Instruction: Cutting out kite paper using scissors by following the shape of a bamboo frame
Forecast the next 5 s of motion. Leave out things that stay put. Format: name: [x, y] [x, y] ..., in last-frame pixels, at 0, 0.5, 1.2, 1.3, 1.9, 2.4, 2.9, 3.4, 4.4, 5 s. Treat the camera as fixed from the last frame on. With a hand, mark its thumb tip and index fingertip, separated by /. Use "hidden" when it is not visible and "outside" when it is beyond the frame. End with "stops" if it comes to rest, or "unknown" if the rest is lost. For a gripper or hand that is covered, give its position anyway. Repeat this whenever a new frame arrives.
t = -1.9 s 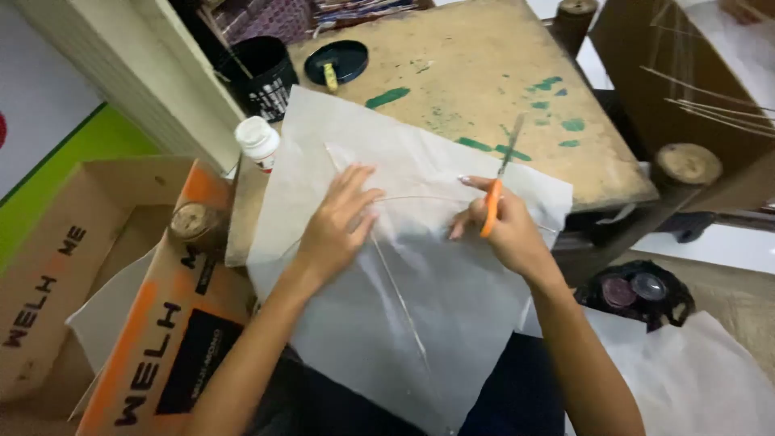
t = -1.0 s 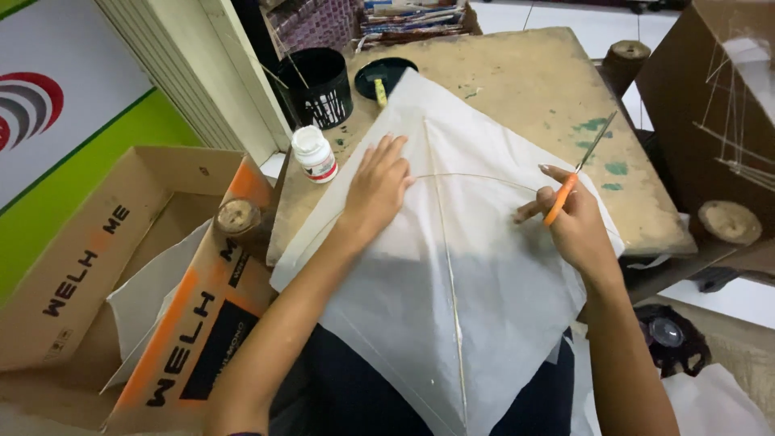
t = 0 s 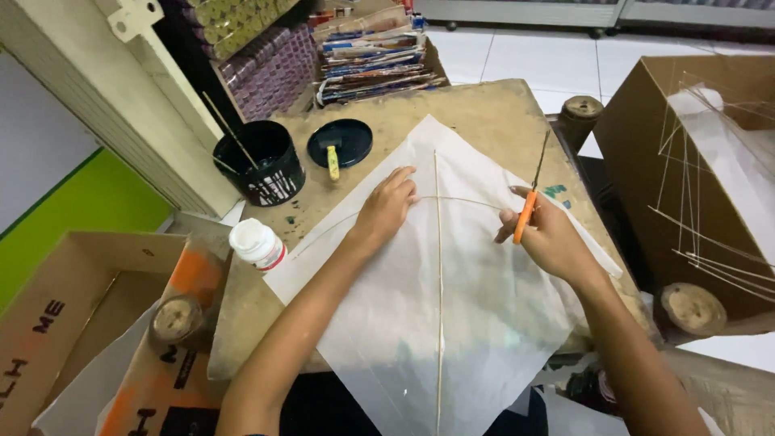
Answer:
white kite paper with bamboo frame: [438, 266] [435, 254] [432, 266] [434, 276] [442, 289] [435, 281] [423, 252] [426, 248] stops
orange-handled scissors: [532, 195] [559, 204] [568, 268] [573, 282] [661, 398] [649, 395] [637, 374] [634, 354] [615, 390] [543, 401]
left hand: [416, 196]/[411, 198] [435, 186]/[431, 185] [444, 248]/[437, 224] [462, 280]/[453, 247] [539, 406]/[544, 347] [498, 357]/[514, 355] [474, 316]/[483, 310] [475, 317]/[479, 309] [490, 332]/[499, 312] [464, 324]/[458, 324]
right hand: [500, 211]/[510, 190] [531, 228]/[536, 196] [535, 287]/[540, 255] [541, 302]/[543, 268] [636, 422]/[603, 352] [666, 426]/[581, 348] [657, 402]/[581, 332] [659, 378]/[575, 311] [618, 415]/[561, 354] [540, 427]/[494, 394]

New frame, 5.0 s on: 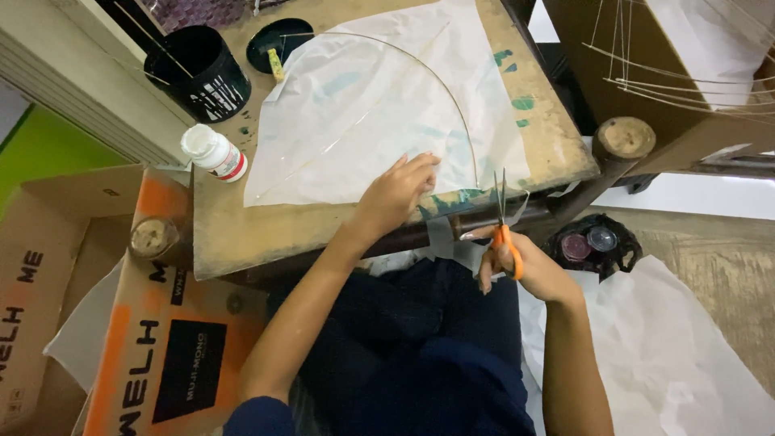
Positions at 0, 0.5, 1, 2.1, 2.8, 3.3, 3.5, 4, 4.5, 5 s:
orange-handled scissors: [504, 229] [511, 239] [502, 249] [493, 233] [489, 229] [488, 229] [488, 229] [490, 233] stops
left hand: [432, 185]/[428, 188] [427, 192]/[423, 195] [454, 195]/[463, 178] [451, 204]/[467, 184] stops
right hand: [500, 244]/[464, 237] [507, 260]/[471, 249] [504, 267]/[468, 259] [487, 242]/[465, 265] [486, 241]/[463, 260] [481, 244]/[460, 257] [483, 244]/[461, 259] [482, 245]/[462, 260] [481, 249]/[465, 265] [481, 263]/[469, 279]

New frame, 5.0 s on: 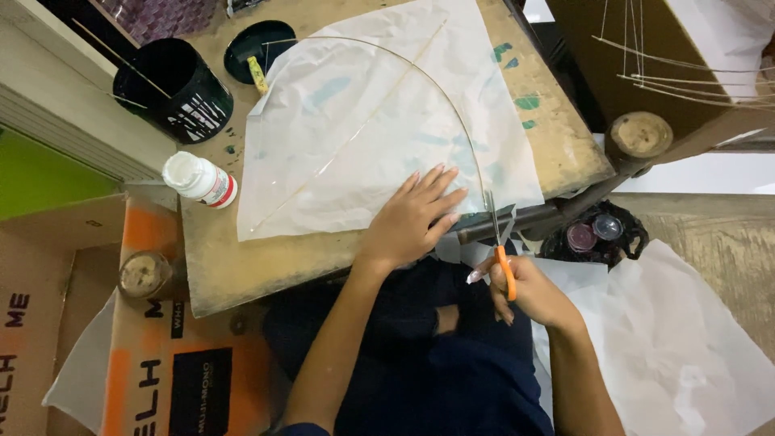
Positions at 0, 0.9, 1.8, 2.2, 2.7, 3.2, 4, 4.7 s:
orange-handled scissors: [499, 246] [500, 242] [498, 232] [496, 230] [495, 226] [495, 224] [495, 221] [497, 233]
left hand: [458, 216]/[471, 191] [459, 216]/[471, 188] [459, 214]/[471, 188] [459, 214]/[470, 188] [458, 216]/[471, 189] [446, 189]/[457, 164] [447, 207]/[454, 166] [445, 214]/[455, 176]
right hand: [493, 273]/[481, 288] [493, 270]/[480, 281] [492, 250]/[473, 267] [492, 254]/[475, 268] [484, 247]/[478, 273] [489, 240]/[472, 269] [487, 240]/[485, 274] [490, 251]/[470, 273]

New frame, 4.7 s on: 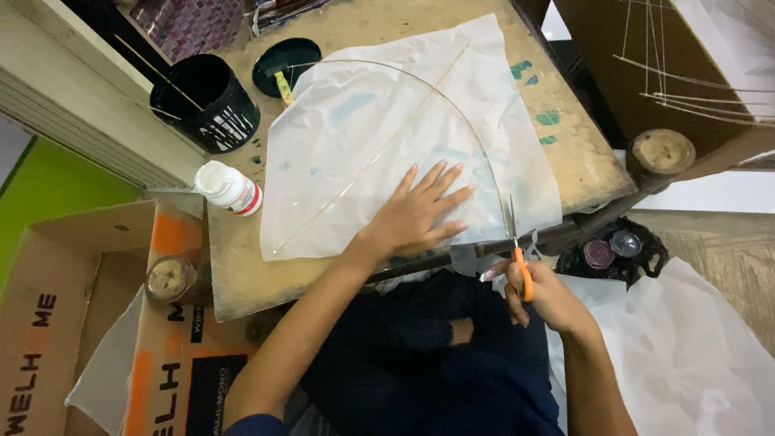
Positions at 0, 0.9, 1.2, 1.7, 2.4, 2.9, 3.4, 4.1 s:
white kite paper with bamboo frame: [408, 145] [411, 149] [409, 150] [409, 155] [408, 162] stops
right hand: [510, 265]/[489, 286] [512, 266]/[493, 281] [509, 271]/[494, 290] [510, 263]/[490, 284] [508, 268]/[499, 293] [507, 274]/[503, 298] [513, 265]/[510, 294] [507, 272]/[505, 302]

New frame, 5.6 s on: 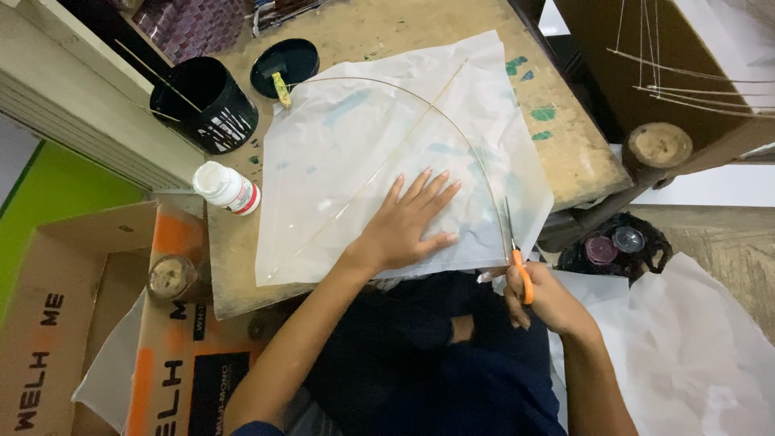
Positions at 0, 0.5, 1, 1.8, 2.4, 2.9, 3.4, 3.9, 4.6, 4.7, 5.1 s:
white kite paper with bamboo frame: [400, 167] [399, 169] [398, 173] [397, 174] [396, 181] [396, 181] [395, 187] [394, 189] stops
left hand: [457, 238]/[460, 187] [457, 242]/[461, 190] [459, 243]/[461, 188] [447, 226]/[450, 173] [448, 232]/[452, 178] [447, 233]/[451, 178] [447, 239]/[451, 185] [447, 239]/[451, 185] [452, 245]/[453, 187] [452, 241]/[453, 185] [468, 222]/[474, 169]
right hand: [508, 266]/[514, 297] [504, 264]/[515, 305] [504, 266]/[509, 304] [501, 269]/[506, 296] [502, 269]/[495, 286] [498, 275]/[494, 290] [502, 267]/[494, 282] [498, 267]/[497, 293] [495, 273]/[496, 290] [496, 272]/[497, 293] [499, 271]/[497, 298]

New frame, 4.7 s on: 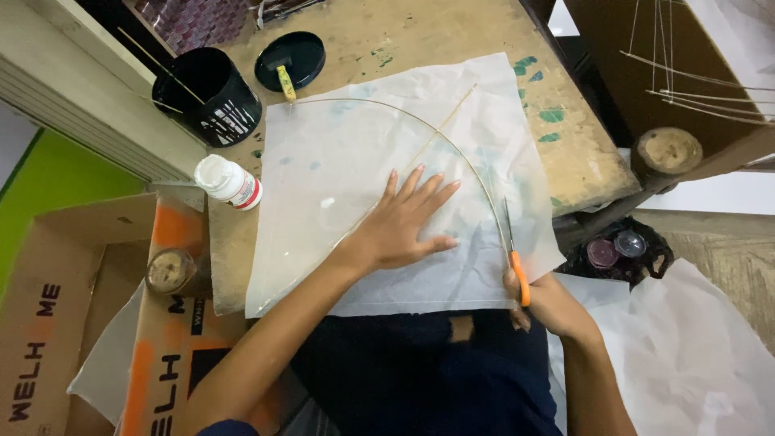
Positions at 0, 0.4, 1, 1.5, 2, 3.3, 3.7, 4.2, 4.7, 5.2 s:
white kite paper with bamboo frame: [400, 195] [399, 194] [399, 194] [399, 194] [399, 195] [400, 206] [399, 210] stops
left hand: [457, 244]/[458, 186] [473, 225]/[480, 171] [476, 229]/[485, 174] [475, 230]/[481, 175] [476, 238]/[481, 185] [478, 250]/[484, 197] [479, 254]/[485, 200] [480, 254]/[484, 201] [476, 236]/[480, 190] [469, 217]/[472, 166]

